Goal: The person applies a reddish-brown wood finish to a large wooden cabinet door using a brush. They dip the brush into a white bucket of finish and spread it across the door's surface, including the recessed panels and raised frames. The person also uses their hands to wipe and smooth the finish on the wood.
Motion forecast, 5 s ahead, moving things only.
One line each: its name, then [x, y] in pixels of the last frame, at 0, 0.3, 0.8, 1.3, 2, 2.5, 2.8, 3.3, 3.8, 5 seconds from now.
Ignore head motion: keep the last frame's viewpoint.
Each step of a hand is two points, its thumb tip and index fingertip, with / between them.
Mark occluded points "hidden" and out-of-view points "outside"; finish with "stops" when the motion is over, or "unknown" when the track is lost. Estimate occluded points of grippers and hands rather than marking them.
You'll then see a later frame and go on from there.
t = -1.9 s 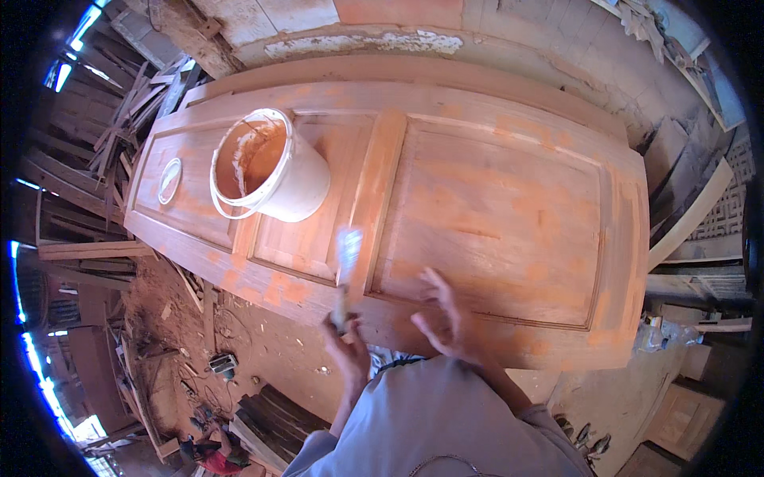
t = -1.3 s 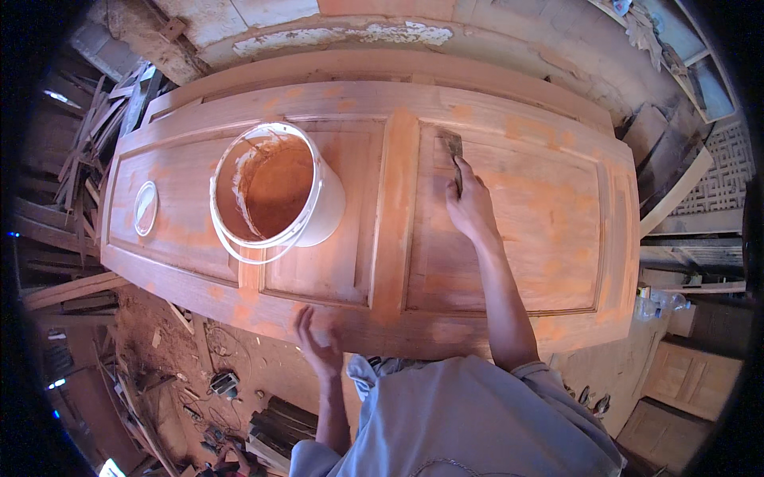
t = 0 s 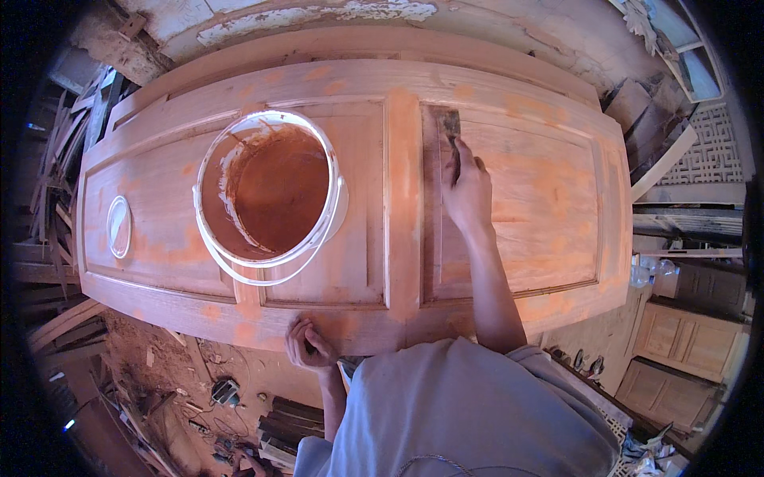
metal putty knife: [452, 141] [439, 122] [455, 115] [456, 115] [456, 159] [429, 140] [471, 140] [497, 139] [515, 138] [575, 144]
left hand: [306, 330]/[310, 326] [304, 328]/[308, 325] [304, 327]/[307, 323] [302, 326]/[307, 323] [350, 328]/[326, 316] [348, 327]/[329, 318] [343, 324]/[324, 314] [341, 314]/[324, 303] [339, 310]/[324, 299] [328, 307]/[315, 298]
right hand: [449, 161]/[457, 137] [446, 140]/[451, 122] [447, 143]/[456, 120] [447, 142]/[458, 121] [458, 194]/[463, 160] [436, 173]/[443, 143] [467, 170]/[475, 140] [496, 161]/[502, 142] [516, 155]/[522, 141] [579, 157]/[579, 153]

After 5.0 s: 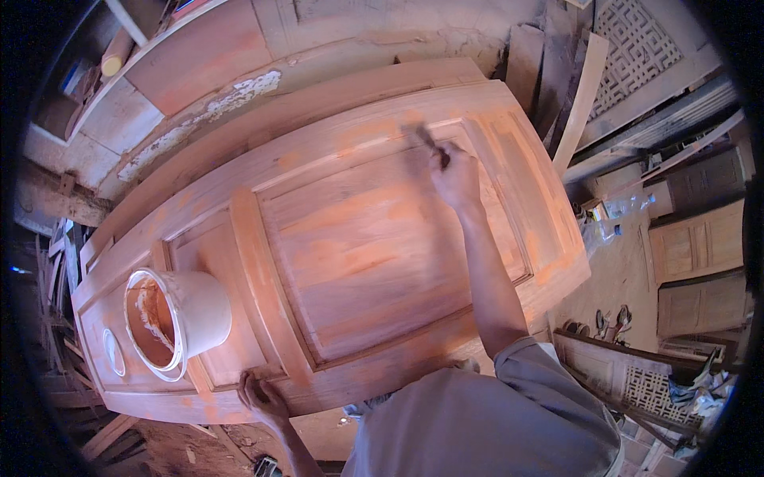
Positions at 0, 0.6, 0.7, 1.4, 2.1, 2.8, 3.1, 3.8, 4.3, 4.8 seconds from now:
metal putty knife: [431, 144] [456, 149] [443, 158] [469, 137] [461, 145] [475, 154] [472, 140] [483, 144] [485, 159] [474, 144]
right hand: [439, 157]/[442, 150] [457, 163]/[460, 154] [450, 168]/[452, 160] [466, 153]/[467, 146] [466, 152]/[467, 147] [483, 158]/[483, 155] [479, 143]/[479, 140] [485, 148]/[483, 145] [496, 164]/[495, 164] [484, 154]/[487, 148]

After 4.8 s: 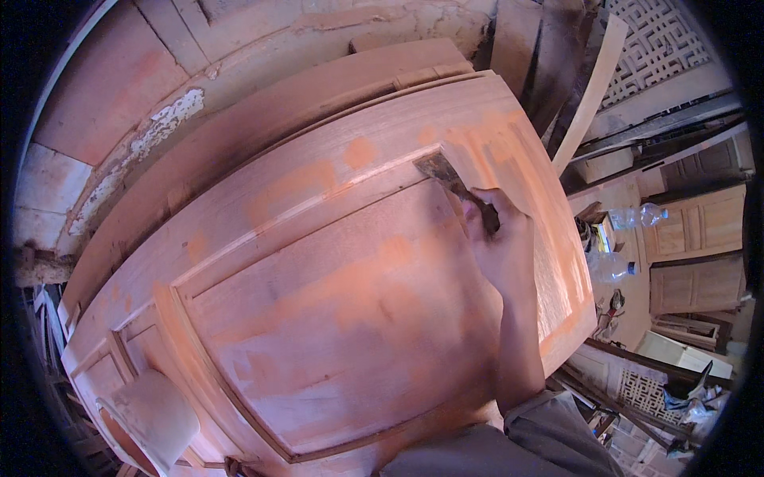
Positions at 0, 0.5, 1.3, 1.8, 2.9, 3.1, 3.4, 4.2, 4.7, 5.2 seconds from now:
metal putty knife: [460, 190] [466, 184] [366, 367] [341, 432] [270, 425] [267, 443] [281, 421] [307, 413] [322, 409] [326, 419]
right hand: [476, 208]/[480, 195] [476, 205]/[478, 197] [404, 387]/[395, 368] [339, 433]/[335, 416] [240, 414]/[247, 404] [239, 434]/[244, 420] [254, 411]/[261, 399] [294, 412]/[300, 399] [313, 408]/[320, 395] [315, 421]/[317, 404]

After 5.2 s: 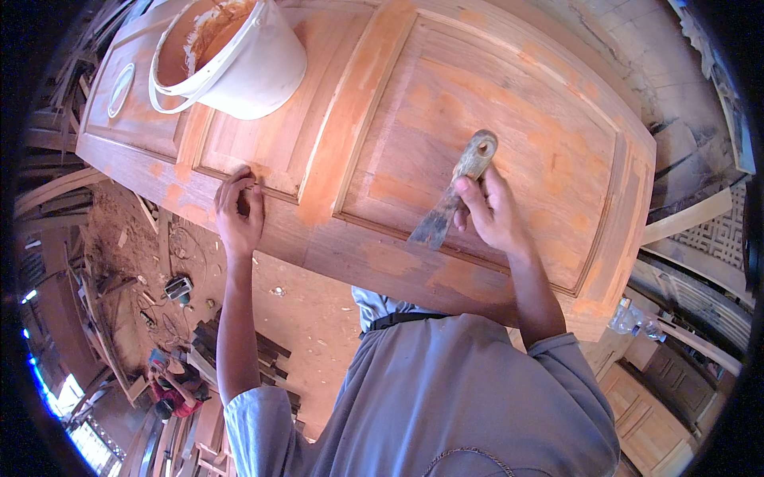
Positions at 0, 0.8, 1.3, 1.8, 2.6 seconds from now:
metal putty knife: [455, 190] [466, 195] [505, 205] [521, 210] [541, 231]
left hand: [255, 186]/[252, 180] [253, 186]/[250, 180] [250, 186]/[248, 180] [246, 187]/[244, 180] [239, 187]/[237, 182]
right hand: [456, 178]/[457, 173] [472, 183]/[469, 181] [509, 194]/[502, 194] [525, 204]/[518, 200] [545, 227]/[541, 225]

